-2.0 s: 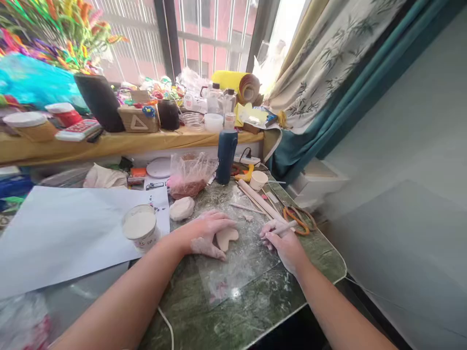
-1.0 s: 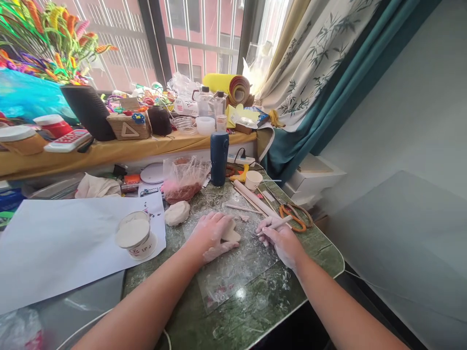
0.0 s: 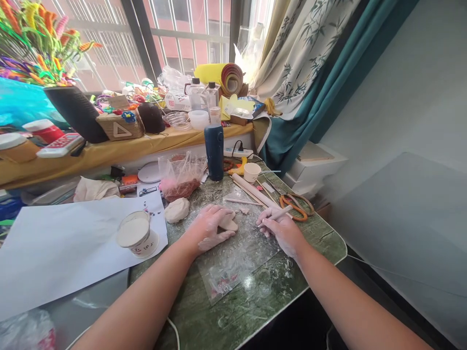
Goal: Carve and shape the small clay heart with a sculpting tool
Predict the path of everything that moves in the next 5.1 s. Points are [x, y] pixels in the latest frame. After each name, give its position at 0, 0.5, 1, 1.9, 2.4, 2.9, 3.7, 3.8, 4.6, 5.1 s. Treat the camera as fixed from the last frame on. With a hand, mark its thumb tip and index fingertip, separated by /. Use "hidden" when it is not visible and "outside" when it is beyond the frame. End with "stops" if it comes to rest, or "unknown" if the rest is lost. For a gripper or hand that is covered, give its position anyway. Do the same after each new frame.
small clay heart: [228, 224] [236, 237] [218, 212] [227, 232] [228, 233] [228, 233] [224, 231] stops
metal-tipped sculpting tool: [277, 215] [277, 214] [278, 214] [257, 222] [249, 223] [249, 230] [259, 244] [254, 247] [247, 242] [244, 244]
left hand: [233, 234]/[234, 215] [243, 257]/[243, 227] [227, 217]/[223, 217] [234, 246]/[234, 211] [234, 244]/[234, 212] [234, 244]/[234, 212] [229, 247]/[231, 212] [229, 247]/[232, 213] [230, 245]/[228, 217] [231, 246]/[228, 218]
right hand: [261, 220]/[262, 222] [263, 217]/[263, 220] [264, 216]/[265, 220] [247, 217]/[244, 223] [238, 221]/[235, 223] [237, 229]/[234, 227] [249, 242]/[241, 239] [246, 246]/[235, 236] [241, 239]/[233, 231] [239, 242]/[230, 233]

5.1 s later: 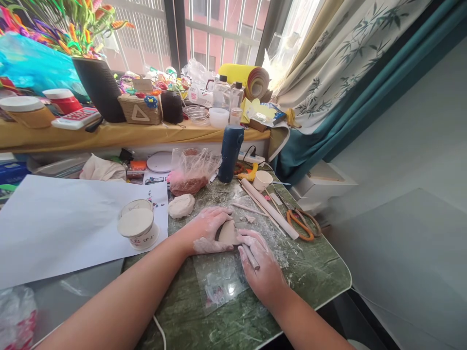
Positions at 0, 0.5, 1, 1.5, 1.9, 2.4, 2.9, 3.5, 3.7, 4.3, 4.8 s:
metal-tipped sculpting tool: [249, 255] [263, 239] [268, 226] [262, 234] [257, 232] [256, 230] [253, 228] [254, 228] [254, 226] [256, 228] [258, 228]
left hand: [233, 253]/[233, 223] [225, 249]/[236, 222] [233, 254]/[242, 221] [223, 249]/[241, 226] [227, 248]/[240, 230] stops
right hand: [243, 251]/[236, 240] [257, 238]/[253, 230] [274, 224]/[271, 221] [264, 233]/[262, 231] [254, 229]/[253, 228] [256, 228]/[255, 227] [254, 225]/[256, 227] [253, 223]/[255, 227] [254, 221]/[255, 225] [256, 223]/[257, 226] [259, 223]/[259, 227]

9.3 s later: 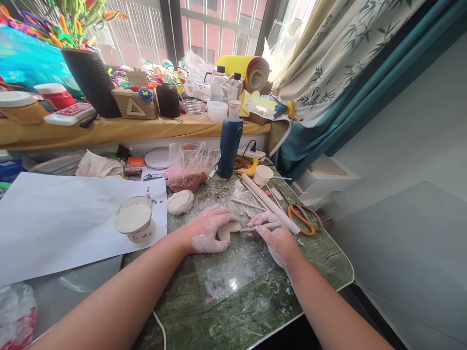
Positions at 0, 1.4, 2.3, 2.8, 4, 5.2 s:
right hand: [256, 225]/[256, 227] [259, 218]/[260, 220] [261, 215]/[257, 219] [256, 208]/[254, 220] [254, 208]/[249, 222] [252, 210]/[249, 214]

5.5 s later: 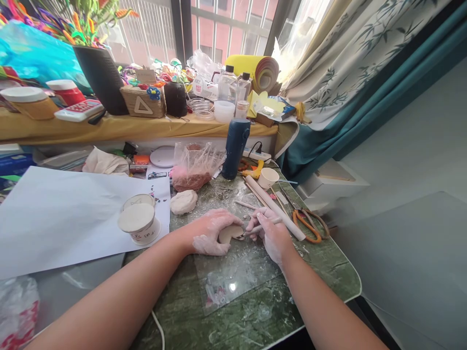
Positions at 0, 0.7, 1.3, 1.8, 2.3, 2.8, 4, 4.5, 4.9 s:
left hand: [225, 247]/[244, 227] [224, 247]/[243, 228] [230, 252]/[244, 229] [235, 254]/[243, 230] stops
right hand: [256, 213]/[254, 217] [257, 215]/[255, 217] [258, 215]/[256, 217] [257, 224]/[254, 229] [257, 225]/[251, 231] [256, 222]/[251, 226] [254, 226]/[248, 228] [253, 220]/[248, 221] [256, 212]/[251, 214]

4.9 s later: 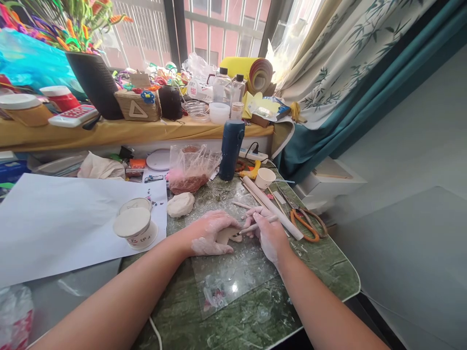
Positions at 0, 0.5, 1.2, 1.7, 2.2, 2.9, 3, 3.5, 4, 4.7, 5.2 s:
metal-tipped sculpting tool: [258, 226] [260, 222] [258, 226] [266, 229] [264, 231] [262, 234] [260, 236] [260, 244] [260, 246] [261, 249] [267, 249]
left hand: [234, 256]/[241, 231] [233, 255]/[241, 230] [231, 255]/[241, 230] [225, 255]/[242, 230] [229, 254]/[227, 225] [241, 247]/[236, 218] [242, 246]/[237, 217] [243, 244]/[237, 215] [245, 246]/[238, 215] stops
right hand: [252, 213]/[248, 215] [257, 211]/[255, 213] [254, 215]/[254, 222] [268, 216]/[261, 225] unknown

